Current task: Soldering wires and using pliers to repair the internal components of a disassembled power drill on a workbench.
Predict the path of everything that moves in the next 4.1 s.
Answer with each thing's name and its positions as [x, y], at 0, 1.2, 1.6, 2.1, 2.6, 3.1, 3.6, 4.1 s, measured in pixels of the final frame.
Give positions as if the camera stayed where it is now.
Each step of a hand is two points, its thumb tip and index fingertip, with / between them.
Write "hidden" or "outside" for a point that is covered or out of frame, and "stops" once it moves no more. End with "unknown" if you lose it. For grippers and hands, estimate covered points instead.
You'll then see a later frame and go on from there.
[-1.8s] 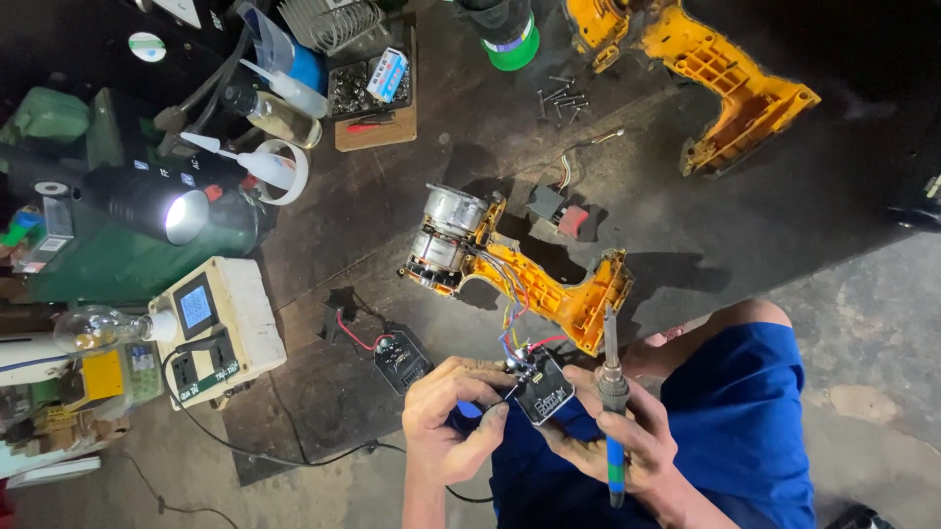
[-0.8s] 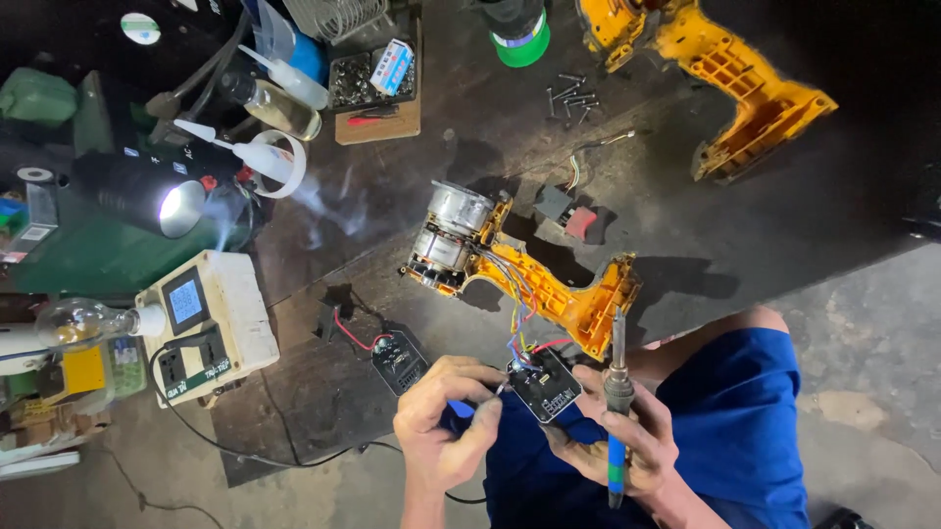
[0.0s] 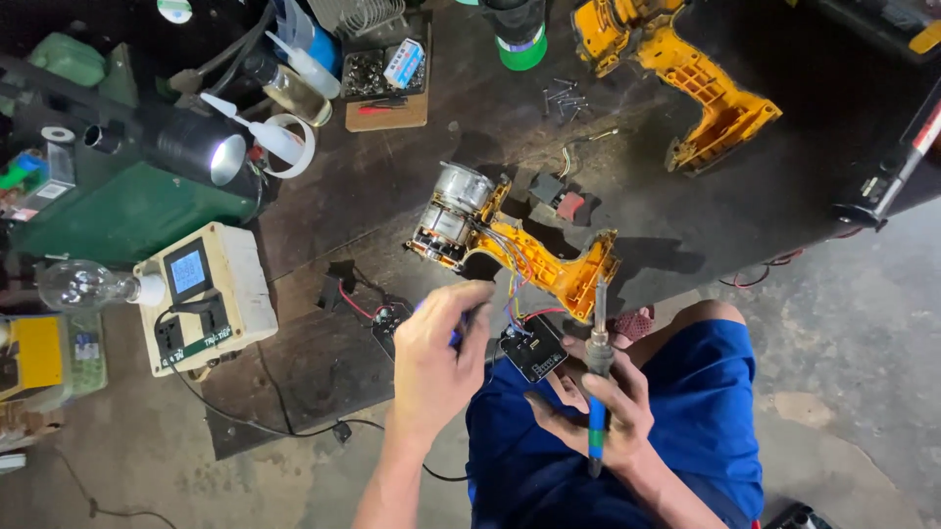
blue-handled soldering iron: [598, 370] [592, 358] [598, 358] [595, 367] [583, 339] [602, 314] [632, 297] [640, 359]
black drill control board with wires: [535, 348] [536, 343] [540, 349] [536, 345] [536, 352] [540, 351] [522, 352] [523, 366]
blue solder spool: [453, 336] hidden [429, 309] stops
left hand: [483, 306]/[491, 299] [494, 322]/[509, 300] [478, 335]/[507, 320] [509, 322]/[508, 314] [521, 325]/[519, 321] [528, 319]/[538, 328] [507, 321]/[515, 328] [539, 324]/[542, 325]
right hand: [534, 398]/[593, 380] [534, 373]/[584, 369] [547, 369]/[592, 370] [542, 377]/[590, 378] [518, 350]/[578, 356] [560, 330]/[586, 323] [590, 305]/[627, 305] [587, 367]/[633, 366]

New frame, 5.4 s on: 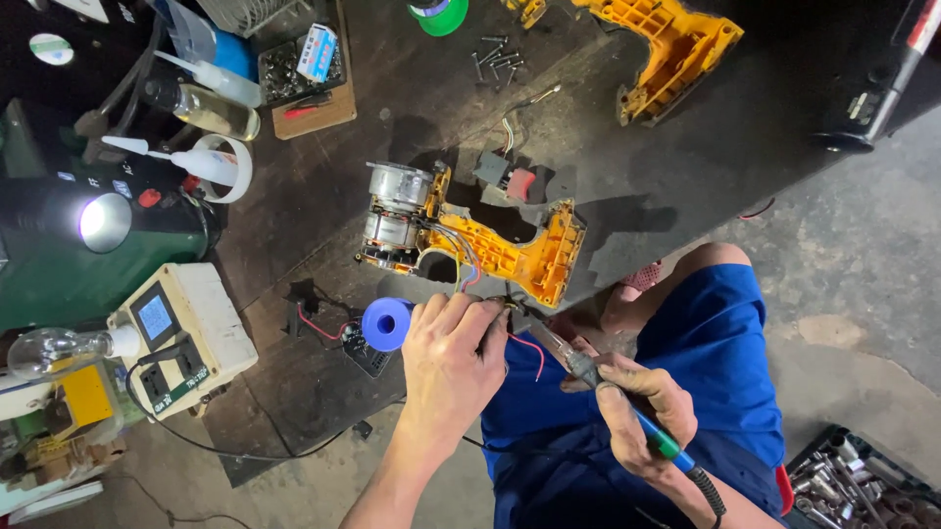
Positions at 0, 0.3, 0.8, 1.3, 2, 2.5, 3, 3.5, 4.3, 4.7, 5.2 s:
right hand: [605, 382]/[606, 379] [599, 380]/[603, 378] [627, 378]/[623, 381] [611, 374]/[614, 377] [593, 377]/[604, 381] [605, 375]/[612, 378] [599, 370]/[612, 372] [592, 366]/[605, 375] [609, 366]/[614, 365] [616, 368]/[624, 363] [618, 374]/[617, 365]

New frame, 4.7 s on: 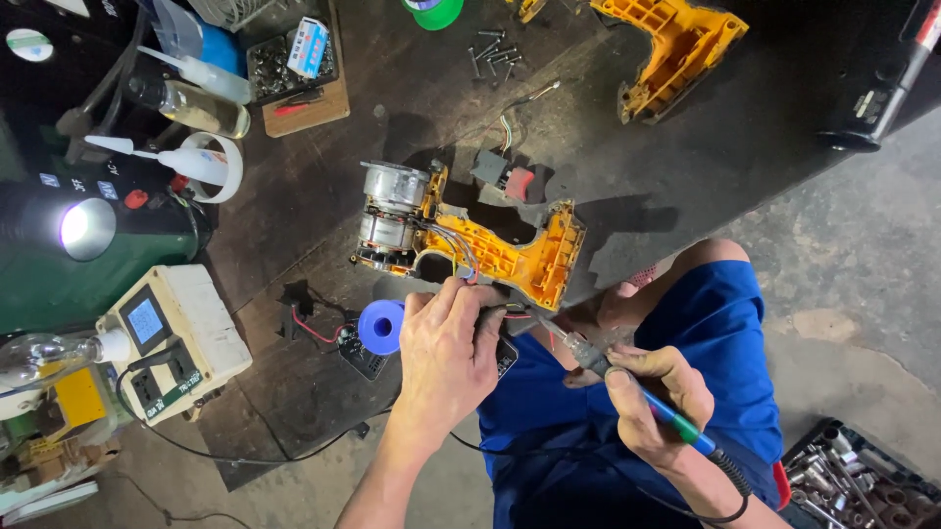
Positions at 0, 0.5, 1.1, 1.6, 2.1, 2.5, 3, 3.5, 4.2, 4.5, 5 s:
blue-handled soldering iron: [610, 370] [612, 377] [613, 377] [615, 371] [617, 366] [628, 367] [622, 368] [616, 367] [611, 373] [630, 377] [622, 378]
right hand: [617, 369]/[625, 364] [619, 376]/[618, 367] [621, 376]/[619, 366] [623, 366]/[629, 365] [618, 363]/[622, 364] [632, 360]/[632, 366] [621, 359]/[621, 365] [619, 360]/[623, 363] [606, 367]/[615, 372] [631, 369]/[636, 375] [631, 376]/[636, 380]

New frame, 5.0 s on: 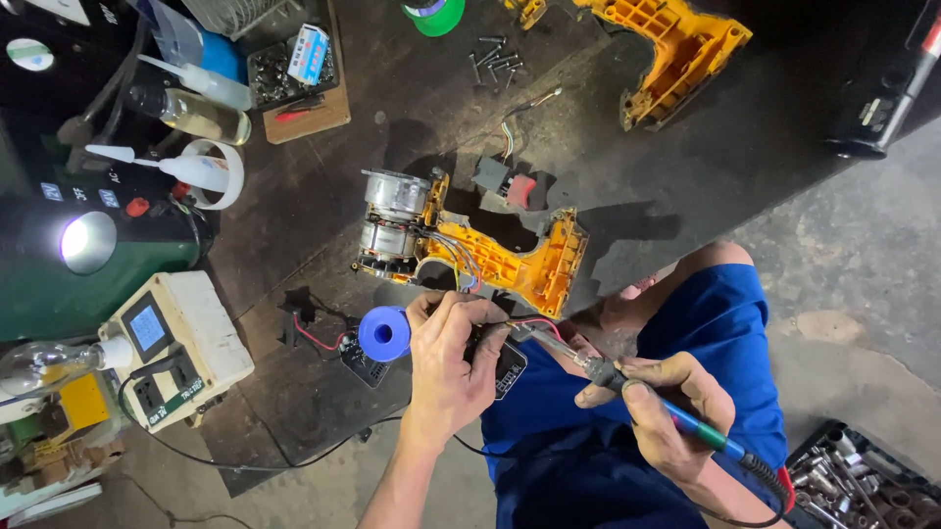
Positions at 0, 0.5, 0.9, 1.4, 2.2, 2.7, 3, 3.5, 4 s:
blue-handled soldering iron: [623, 386] [637, 399] [570, 378] [587, 369] [565, 362] [557, 360] stops
black drill control board with wires: [504, 366] [504, 366] [506, 358] [530, 377] [520, 365] [514, 368] stops
left hand: [502, 323]/[495, 320] [498, 326]/[494, 324] [471, 337]/[470, 331] [470, 348]/[467, 348] [488, 359]/[484, 360] [480, 359]/[482, 356] [468, 361]/[479, 357] [470, 356]/[464, 379] [473, 356]/[474, 373]
right hand: [633, 384]/[637, 388] [652, 407]/[649, 395] [508, 403]/[552, 391] [533, 403]/[567, 373] [534, 369]/[543, 360] [515, 384]/[553, 375] [509, 396]/[547, 375] [505, 381]/[546, 367] [501, 384]/[545, 368]

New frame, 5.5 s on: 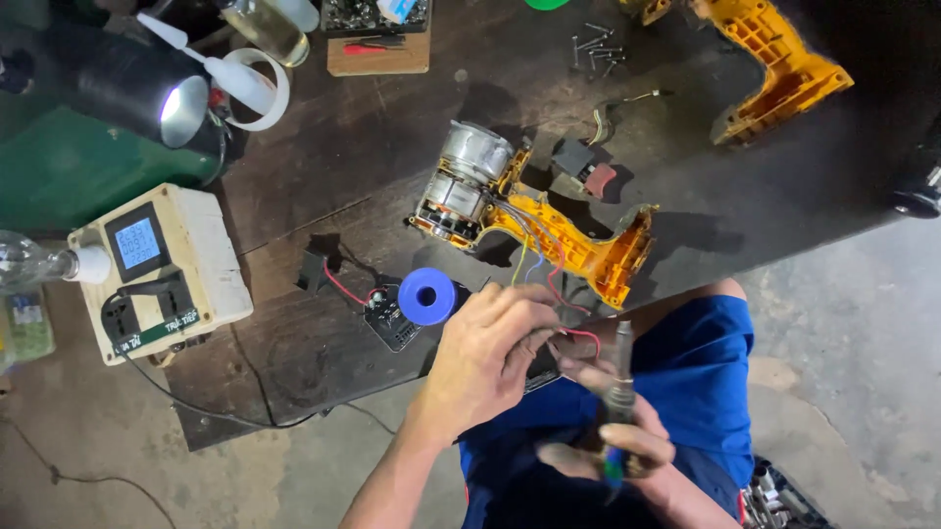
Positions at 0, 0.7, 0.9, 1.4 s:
blue-handled soldering iron: [619, 408] [669, 401] [672, 403] [697, 406]
black drill control board with wires: [538, 367] [571, 358] stops
left hand: [547, 322]/[552, 325] [566, 311]/[573, 313] stops
right hand: [542, 456]/[612, 436] [703, 454]/[686, 403] [688, 426]/[686, 401] [705, 431]/[702, 414]

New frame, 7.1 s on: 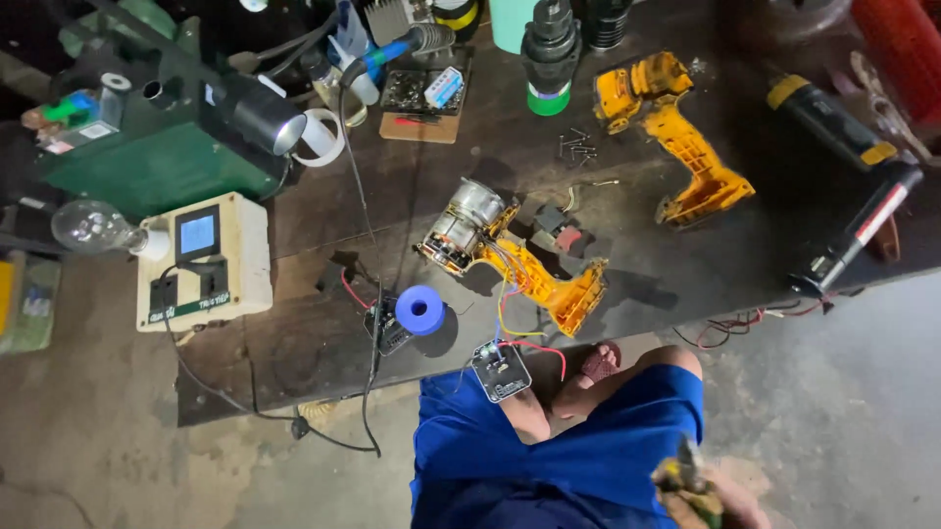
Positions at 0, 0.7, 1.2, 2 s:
green and yellow needle-nose pliers: [688, 476] [621, 446] [610, 400] [571, 391]
right hand: [671, 505]/[666, 478] [600, 458]/[616, 461] [604, 421]/[630, 419] [588, 408]/[596, 399]

